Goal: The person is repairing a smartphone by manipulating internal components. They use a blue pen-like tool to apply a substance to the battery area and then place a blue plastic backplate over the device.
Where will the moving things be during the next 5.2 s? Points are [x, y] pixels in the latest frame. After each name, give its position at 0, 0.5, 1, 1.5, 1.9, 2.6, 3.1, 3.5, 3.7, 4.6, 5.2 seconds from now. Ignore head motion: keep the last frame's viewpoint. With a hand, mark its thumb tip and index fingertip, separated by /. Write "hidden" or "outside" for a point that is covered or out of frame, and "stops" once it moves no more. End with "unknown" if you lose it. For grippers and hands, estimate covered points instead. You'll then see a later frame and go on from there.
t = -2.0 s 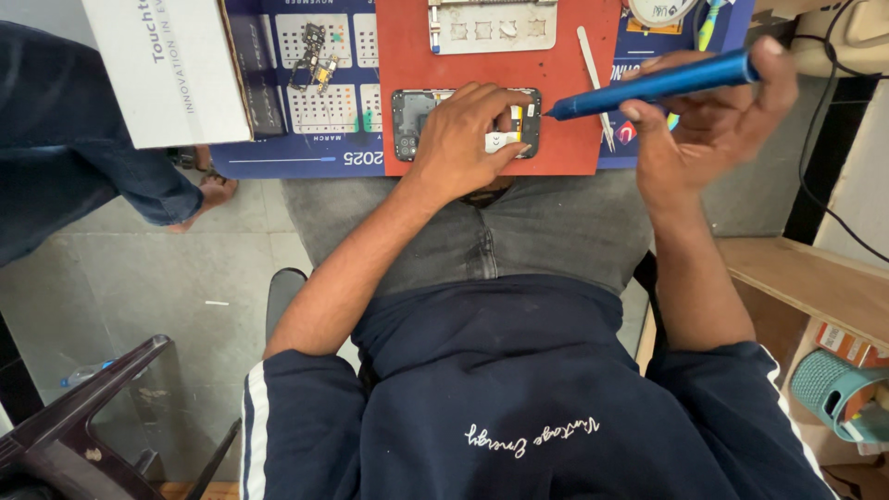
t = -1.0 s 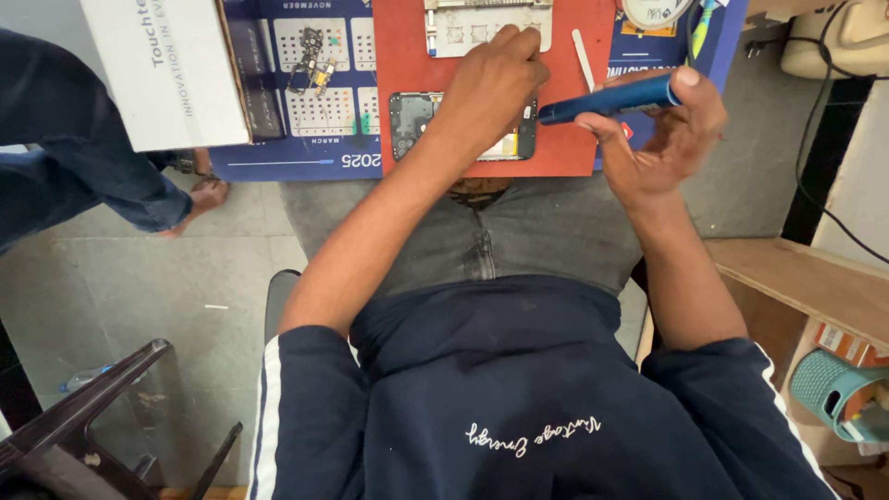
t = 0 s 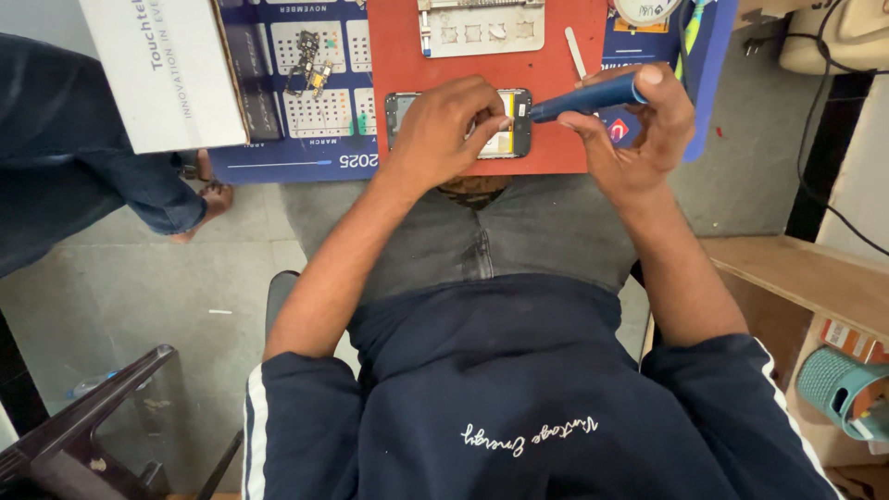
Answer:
blue pen-like screwdriver: [590, 99] [615, 90] [604, 92] [569, 113] [582, 95] [648, 85] [637, 91] [628, 94] [619, 93] [628, 61] [608, 69]
left hand: [506, 121]/[490, 115] [502, 126]/[490, 124] [504, 126]/[493, 122] [505, 126]/[491, 121] [506, 115]/[487, 112] [513, 134]/[500, 126] [513, 125]/[503, 117] [508, 132]/[498, 118] [507, 134]/[499, 121] [503, 118]/[497, 99] [524, 72]/[523, 69]
right hand: [557, 116]/[645, 75] [586, 98]/[706, 51] [575, 104]/[680, 57] [541, 124]/[614, 98] [551, 110]/[639, 66] [612, 99]/[764, 62] [613, 102]/[765, 62] [602, 103]/[742, 57] [594, 103]/[725, 51] [607, 66]/[724, 14] [580, 77]/[686, 31]

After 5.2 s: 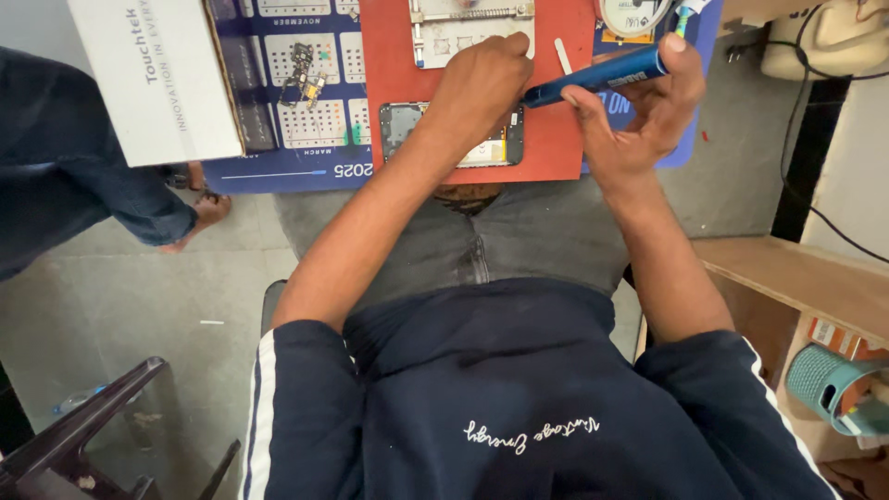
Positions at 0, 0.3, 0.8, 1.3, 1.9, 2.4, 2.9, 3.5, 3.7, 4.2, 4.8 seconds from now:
blue pen-like screwdriver: [597, 78] [587, 84] [577, 84] [617, 75] [596, 124] [576, 140] [562, 154] [556, 159] [557, 157] [638, 124] [625, 133]
left hand: [515, 80]/[514, 77] [520, 78]/[512, 70] [521, 80]/[505, 63] [506, 101]/[486, 89] [487, 161]/[466, 154] [489, 160]/[467, 153] [485, 155]/[470, 148] [484, 151]/[473, 145] [487, 158]/[471, 152] [518, 187]/[508, 178] [517, 189]/[505, 181]
right hand: [570, 85]/[672, 41] [557, 96]/[654, 57] [548, 93]/[635, 57] [587, 85]/[713, 37] [575, 128]/[677, 80] [552, 152]/[637, 110] [534, 164]/[605, 136] [530, 168]/[596, 142] [534, 168]/[599, 139] [630, 130]/[743, 72] [615, 138]/[719, 81]

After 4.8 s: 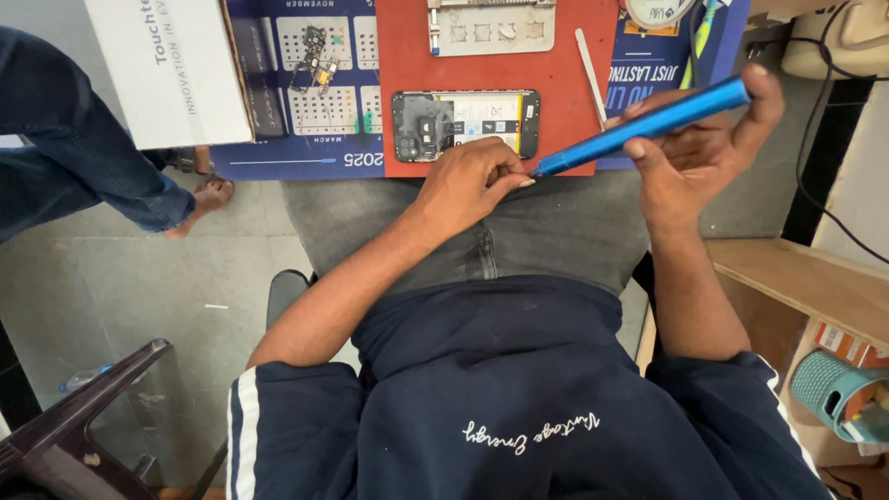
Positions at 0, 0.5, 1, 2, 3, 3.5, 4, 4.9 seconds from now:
blue pen-like screwdriver: [642, 129] [648, 127] [648, 129] [609, 131] [612, 109] [641, 92] [622, 99] [653, 110]
left hand: [528, 183]/[516, 174] [529, 181]/[522, 175] [533, 183]/[524, 164] [524, 173]/[526, 136] [519, 171]/[526, 138] [516, 164]/[525, 140] [516, 165]/[526, 141] [526, 158]/[522, 153]
right hand: [631, 133]/[743, 77] [642, 133]/[757, 77] [638, 132]/[757, 80] [586, 136]/[689, 110] [582, 118]/[680, 80] [608, 95]/[733, 58] [597, 104]/[701, 69] [631, 119]/[776, 71]

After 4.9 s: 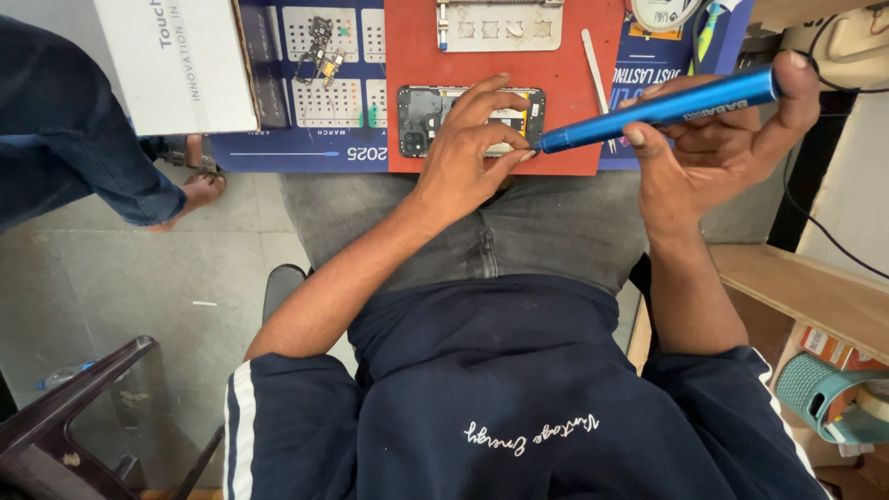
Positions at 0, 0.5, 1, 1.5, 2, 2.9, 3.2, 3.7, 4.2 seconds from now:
blue pen-like screwdriver: [656, 112] [653, 111] [660, 78] [613, 107] [617, 97] [649, 71] stops
right hand: [633, 121]/[778, 76] [628, 121]/[771, 68] [643, 88]/[774, 43] [588, 115]/[691, 82] [589, 103]/[691, 67] [623, 79]/[759, 43] [614, 74]/[757, 32] stops

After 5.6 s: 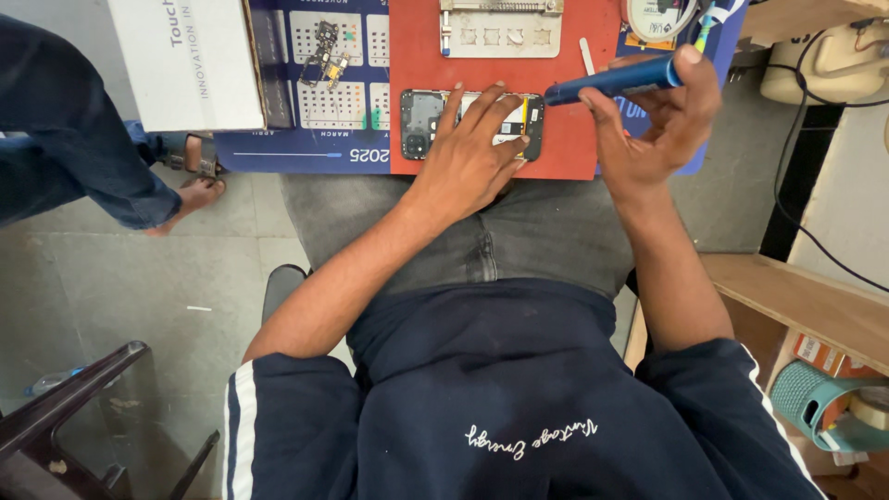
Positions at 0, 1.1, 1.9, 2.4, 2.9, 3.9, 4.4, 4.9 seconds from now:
blue pen-like screwdriver: [614, 83] [697, 50] [730, 174] [759, 142] [619, 76] [641, 67] stops
opened smartphone: [472, 126] [470, 132] [464, 140] [464, 140] [464, 146] [463, 140] [467, 139] [475, 143]
left hand: [519, 168]/[523, 144] [532, 136]/[529, 104] [475, 76]/[463, 69] [474, 88]/[460, 68] [423, 196]/[398, 125] [410, 182]/[410, 116] [424, 177]/[415, 95] [423, 185]/[414, 110]
right hand: [586, 88]/[687, 51] [671, 64]/[820, 25] [717, 181]/[827, 164] [728, 169]/[850, 134] [581, 108]/[583, 56] unknown

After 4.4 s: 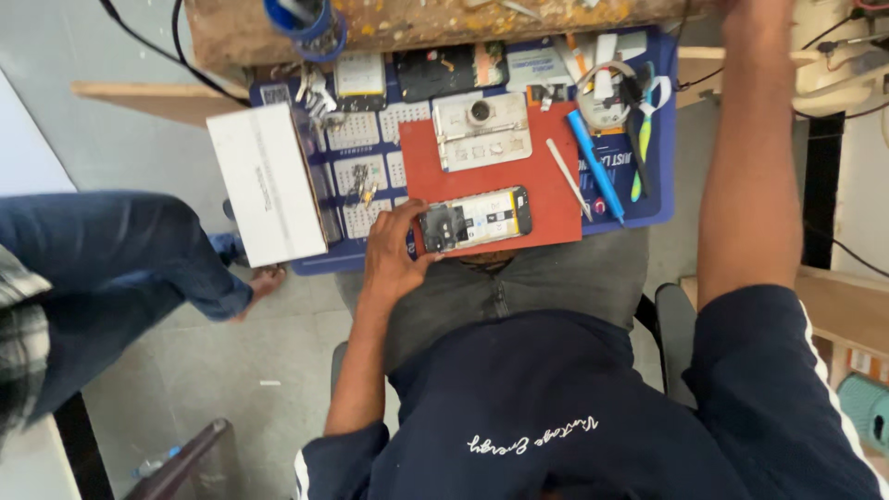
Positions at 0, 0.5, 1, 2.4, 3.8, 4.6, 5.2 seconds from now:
opened smartphone: [475, 221] [482, 221] [489, 220] stops
blue plastic phone backplate: hidden hidden [634, 139] [484, 177] [439, 159] [417, 154] [417, 155]
left hand: [446, 252]/[430, 194] [446, 257]/[431, 203] [451, 261]/[438, 208] [433, 174]/[433, 164] [410, 181]/[401, 178] [400, 185]/[380, 182] [400, 186]/[381, 180]

